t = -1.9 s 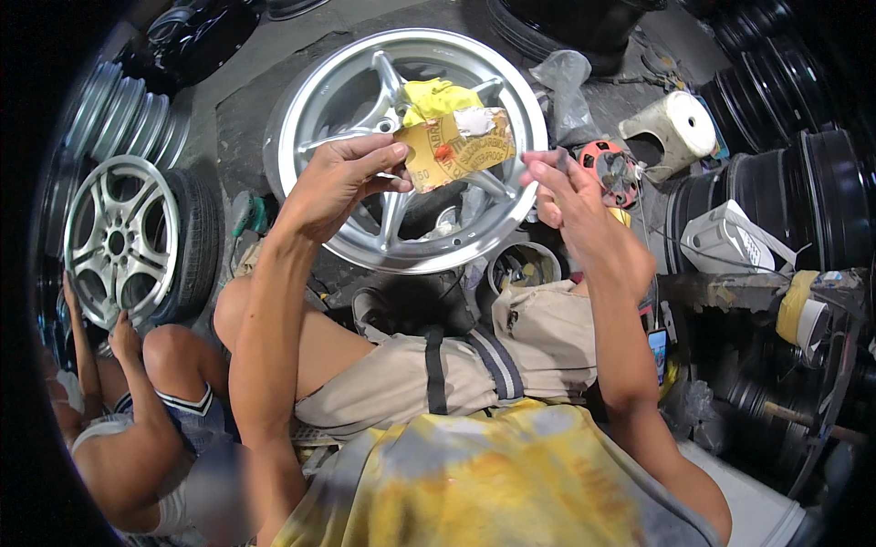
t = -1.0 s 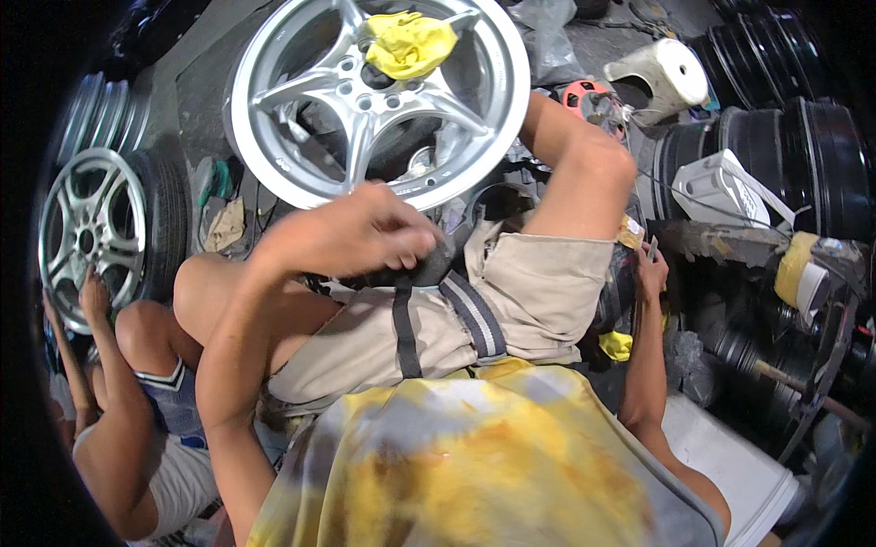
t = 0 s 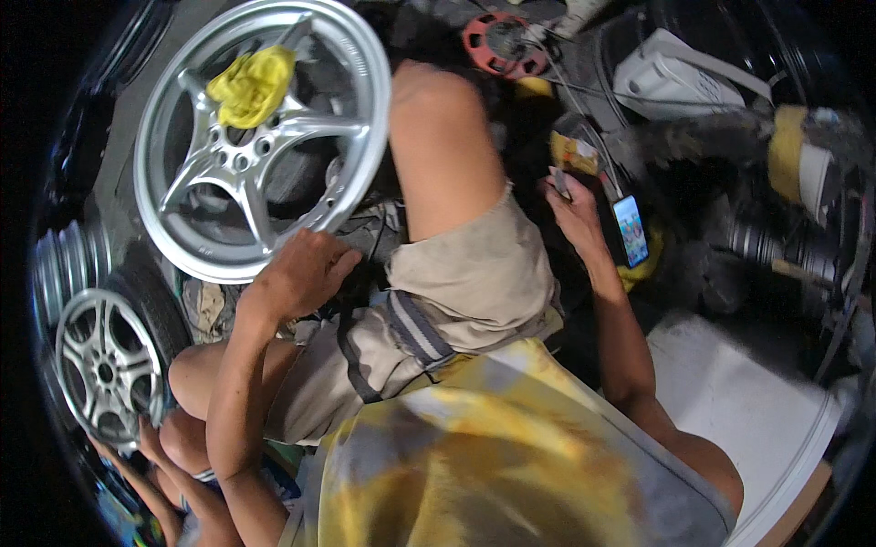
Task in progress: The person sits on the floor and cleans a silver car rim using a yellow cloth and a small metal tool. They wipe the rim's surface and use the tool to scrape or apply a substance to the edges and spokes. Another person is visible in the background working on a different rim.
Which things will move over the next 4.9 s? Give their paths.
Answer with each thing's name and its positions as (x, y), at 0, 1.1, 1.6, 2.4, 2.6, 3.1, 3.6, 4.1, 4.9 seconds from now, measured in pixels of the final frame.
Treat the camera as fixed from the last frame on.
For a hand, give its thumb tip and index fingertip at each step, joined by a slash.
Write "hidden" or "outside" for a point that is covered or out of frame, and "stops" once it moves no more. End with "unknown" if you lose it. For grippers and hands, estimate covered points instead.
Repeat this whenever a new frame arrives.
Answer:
small metal scraper: (560, 182) hidden hidden (518, 197) (427, 203) (422, 329) hidden hidden (639, 127)
crumpled newspaper: hidden hidden (615, 276) (449, 196) (406, 236) (397, 323) (436, 426) (436, 423) (607, 357)
left hand: (359, 260)/(352, 262) (373, 330)/(383, 313) (518, 330)/(522, 237) (375, 227)/(371, 204) (384, 262)/(391, 240) (391, 343)/(390, 322) (416, 465)/(397, 449) (417, 465)/(396, 446) (590, 330)/(595, 324)
right hand: (542, 191)/(543, 183) (548, 298)/(549, 279) (642, 288)/(636, 238) (541, 226)/(521, 191) (445, 222)/(457, 221) (425, 331)/(427, 319) (486, 442)/(478, 430) (500, 446)/(500, 427) (661, 129)/(636, 135)

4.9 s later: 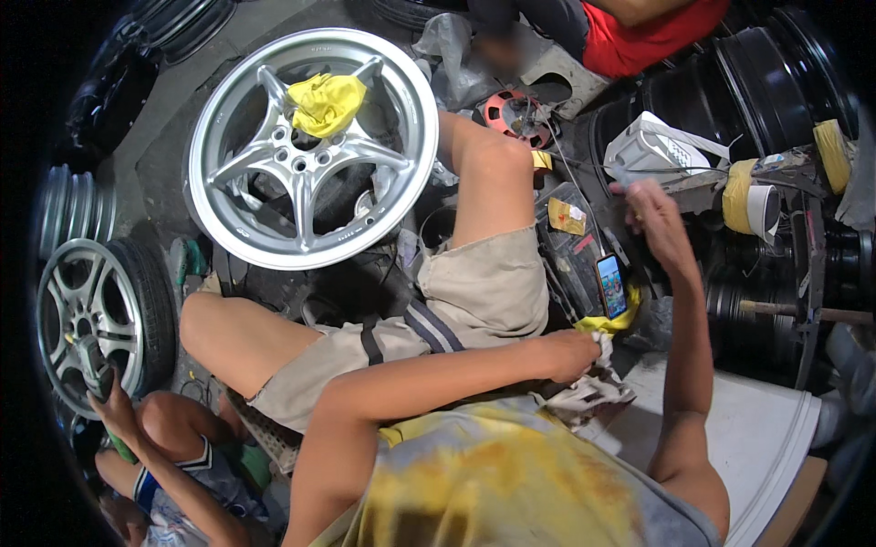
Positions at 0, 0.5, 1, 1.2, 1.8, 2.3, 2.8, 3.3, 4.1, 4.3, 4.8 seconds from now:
yellow cloth: (326, 104) (326, 104) (326, 104) (326, 104) (288, 94) (222, 138) (422, 221) (243, 160) (183, 139) (177, 139) (196, 148)
dark sandpaper piece: hidden hidden hidden hidden hidden (470, 215) (462, 205) (448, 188) (433, 169) (435, 130) (381, 217)
left hand: (576, 362)/(579, 358) (601, 371)/(597, 355) (451, 433)/(479, 404) (324, 124)/(327, 82) (279, 109)/(275, 101) (210, 125)/(223, 124) (443, 228)/(415, 210) (234, 129)/(263, 154) (183, 120)/(191, 138) (180, 115)/(179, 137) (210, 143)/(200, 159)
right hand: (636, 188)/(617, 195) (577, 253)/(583, 252) (524, 164)/(524, 158) (471, 178)/(467, 170) (449, 234)/(456, 219) (472, 217)/(474, 210) (434, 229)/(414, 216) (449, 205)/(440, 187) (445, 188)/(434, 165) (449, 159)/(436, 139) (407, 224)/(396, 211)

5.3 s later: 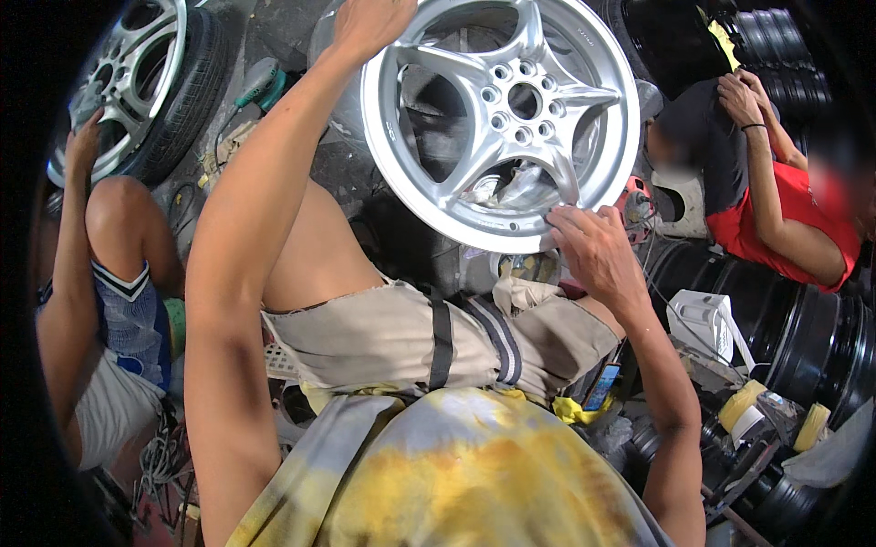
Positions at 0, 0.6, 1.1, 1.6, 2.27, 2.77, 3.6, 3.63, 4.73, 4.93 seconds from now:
dark sandpaper piece: (552, 215) (549, 220) (528, 227) (507, 221) (474, 227) (572, 215) (488, 217) (494, 217) (479, 238) (529, 244)
left hand: outside/(376, 4) outside/(373, 3) outside/(375, 4) outside/(372, 1) outside/(385, 2) outside/(377, 3) outside outside outside outside/(383, 2)
right hand: (561, 235)/(556, 223) (557, 232)/(551, 220) (537, 237)/(528, 224) (513, 237)/(513, 220) (487, 244)/(484, 226) (581, 237)/(575, 220) (512, 229)/(513, 226) (514, 228)/(513, 225) (504, 276)/(493, 245) (529, 276)/(523, 245)

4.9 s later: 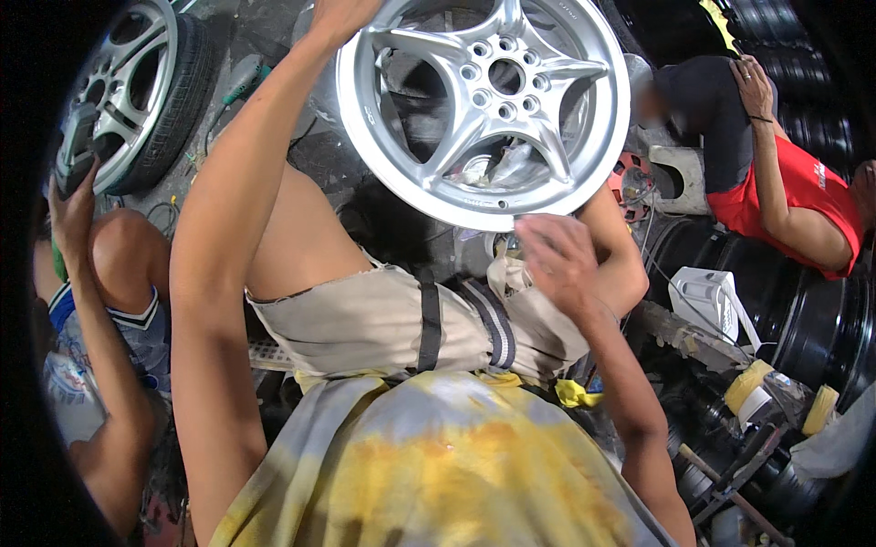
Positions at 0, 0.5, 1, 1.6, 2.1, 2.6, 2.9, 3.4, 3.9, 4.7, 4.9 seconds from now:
yellow cloth: hidden hidden hidden hidden (394, 114) (390, 216) (441, 108) (431, 103) (413, 17) (447, 221) (500, 228)
dark sandpaper piece: (520, 222) (543, 220) (486, 214) (447, 176) (594, 244) hidden hidden hidden (502, 232) (514, 229) (531, 228)
silver five-spoke car rim: (493, 85) (493, 85) (493, 85) (493, 85) (493, 85) (493, 85) (493, 85) (494, 82) (470, 63) (482, 70) (482, 70)
left hand: outside outside outside outside (387, 120)/(388, 88) (402, 228)/(386, 208) (454, 103)/(435, 92) (472, 100)/(450, 103) (437, 51)/(421, 39) (445, 234)/(474, 192) (496, 233)/(519, 185)
right hand: (523, 254)/(513, 222) (535, 253)/(529, 226) (503, 243)/(498, 217) (465, 204)/(458, 180) (571, 224)/(577, 238) (510, 237)/(513, 231) (495, 239)/(500, 238) (510, 240)/(520, 232) (498, 232)/(516, 232) (516, 233)/(522, 233) (516, 233)/(522, 228)

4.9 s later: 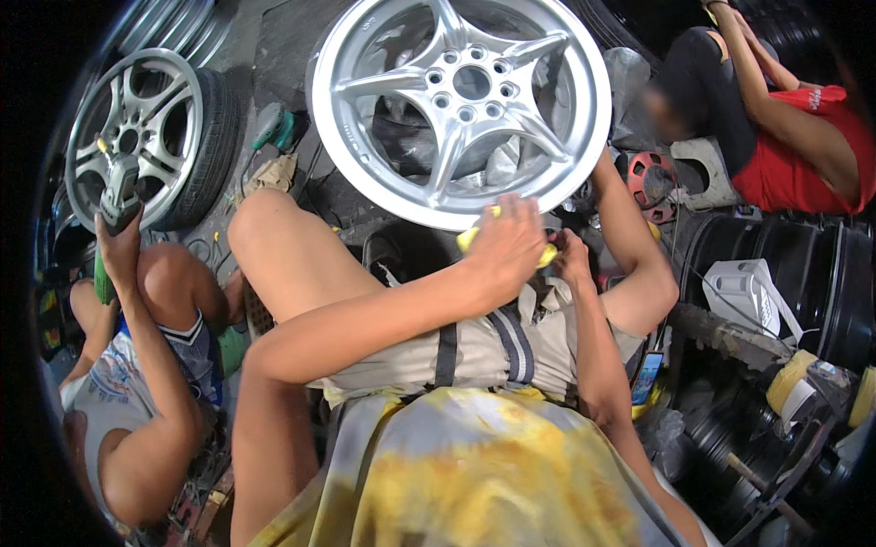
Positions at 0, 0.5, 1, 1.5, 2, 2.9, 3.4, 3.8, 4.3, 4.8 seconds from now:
yellow cloth: (506, 241) (553, 193) (521, 158) (525, 213) (526, 199) (511, 158) (430, 36) (431, 35) (425, 39) (425, 41)
dark sandpaper piece: (554, 239) (540, 244) (544, 237) (554, 241) (568, 246) (566, 229) (489, 220) (478, 216) (500, 196) (521, 178)
left hand: (503, 245)/(518, 196) (533, 205)/(526, 194) (530, 171)/(501, 169) (558, 184)/(533, 213) (526, 186)/(551, 204) (516, 123)/(492, 117) (429, 38)/(414, 48) (429, 37)/(415, 47) (427, 42)/(413, 50) (424, 44)/(407, 49)
right hand: (540, 246)/(546, 241) (532, 247)/(538, 240) (540, 240)/(545, 238) (517, 245)/(518, 241) (561, 250)/(555, 244) (586, 241)/(566, 229) (503, 231)/(495, 217) (508, 227)/(498, 217) (525, 202)/(514, 194) (539, 197)/(532, 187)

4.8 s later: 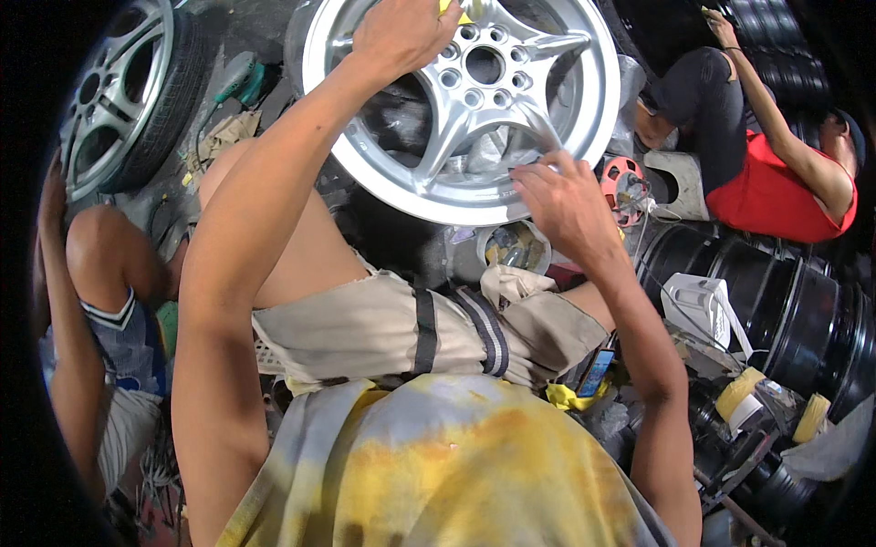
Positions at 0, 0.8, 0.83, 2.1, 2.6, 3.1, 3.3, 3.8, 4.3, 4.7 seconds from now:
dark sandpaper piece: (517, 172) (535, 165) (530, 170) (480, 213) (553, 186) (495, 217) (397, 179) (396, 181) (379, 158) (356, 124)
left hand: (451, 11)/(427, 12) (459, 7)/(436, 10) (460, 6)/(437, 9) (452, 10)/(433, 10) (450, 5)/(431, 8) (455, 6)/(435, 8) (460, 10)/(441, 6) (459, 9)/(440, 4) (461, 11)/(444, 10) (445, 13)/(448, 10)
right hand: (533, 196)/(526, 184) (539, 184)/(538, 177) (535, 183)/(535, 177) (505, 220)/(502, 209) (549, 227)/(538, 205) (493, 243)/(491, 223) (405, 227)/(403, 199) (406, 212)/(402, 184) (401, 171)/(397, 167) (380, 147)/(368, 122)

